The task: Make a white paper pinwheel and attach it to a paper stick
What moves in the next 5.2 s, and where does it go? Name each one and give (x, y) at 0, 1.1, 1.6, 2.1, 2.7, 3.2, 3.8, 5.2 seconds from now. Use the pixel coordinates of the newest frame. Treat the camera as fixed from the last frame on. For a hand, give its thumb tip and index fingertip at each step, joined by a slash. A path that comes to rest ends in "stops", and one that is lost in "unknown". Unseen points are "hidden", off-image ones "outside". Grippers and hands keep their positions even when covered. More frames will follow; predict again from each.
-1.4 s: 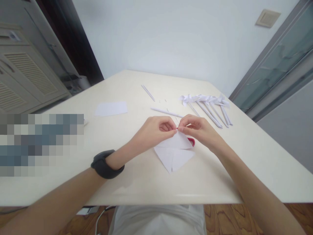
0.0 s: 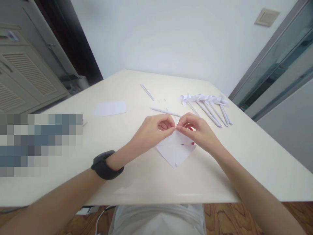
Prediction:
white paper square with diagonal cuts: (176, 145) (179, 180) (179, 172) (189, 154) (188, 153) (177, 149) (175, 146) (180, 154)
left hand: (175, 128)/(176, 131) (177, 151)/(176, 151) (178, 144)/(176, 144) (183, 133)/(183, 135) (180, 132)/(181, 135) (180, 130)/(182, 132) (177, 127)/(180, 129) (184, 129)/(179, 123)
right hand: (179, 128)/(180, 131) (179, 150)/(181, 149) (179, 142)/(180, 142) (185, 132)/(185, 133) (185, 131)/(185, 133) (184, 131)/(182, 132) (181, 128)/(182, 130) (184, 132)/(185, 131)

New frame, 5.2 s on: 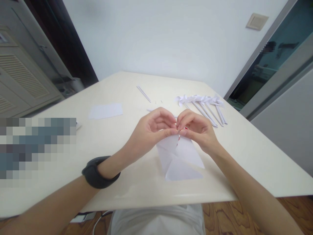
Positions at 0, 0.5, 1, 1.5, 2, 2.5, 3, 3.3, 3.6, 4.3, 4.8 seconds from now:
white paper square with diagonal cuts: (176, 155) (176, 157) (175, 159) (177, 156) (176, 157) (176, 155) (172, 156) (170, 157) (166, 151) (162, 146) (162, 147)
left hand: (179, 130)/(174, 124) (180, 132)/(177, 125) (181, 131)/(177, 123) (182, 131)/(176, 126) (182, 133)/(178, 127) (181, 132)/(175, 126) (180, 136)/(177, 125) (180, 132)/(177, 127) (174, 124)/(172, 124) (172, 129)/(175, 127) (174, 130)/(175, 127)

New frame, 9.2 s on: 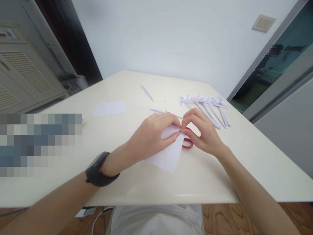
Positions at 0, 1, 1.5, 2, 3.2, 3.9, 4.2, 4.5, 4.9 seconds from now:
white paper square with diagonal cuts: (165, 147) (164, 145) (165, 147) (170, 153) (172, 137) (176, 137) (178, 146) (174, 145) (173, 149)
left hand: (178, 131)/(180, 129) (176, 130)/(178, 127) (178, 130)/(180, 127) (178, 135)/(179, 137) (173, 134)/(176, 126) (175, 124)/(174, 116) (175, 134)/(179, 125) (176, 132)/(177, 127) (175, 134)/(175, 131)
right hand: (183, 130)/(184, 131) (183, 129)/(184, 129) (184, 128)/(185, 130) (183, 130)/(184, 133) (186, 120)/(181, 122) (184, 124)/(184, 128) (181, 126)/(181, 128) (180, 127)/(179, 129) (179, 128)/(179, 129)

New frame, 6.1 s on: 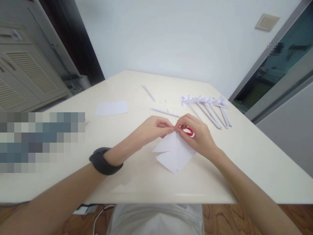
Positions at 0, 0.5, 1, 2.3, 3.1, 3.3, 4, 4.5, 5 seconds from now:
white paper square with diagonal cuts: (175, 151) (174, 151) (176, 150) (169, 149) stops
left hand: (176, 129)/(175, 133) (176, 130)/(175, 134) (177, 132)/(177, 132) (177, 133)/(177, 127) (177, 133)/(175, 129) (178, 131)/(175, 131) stops

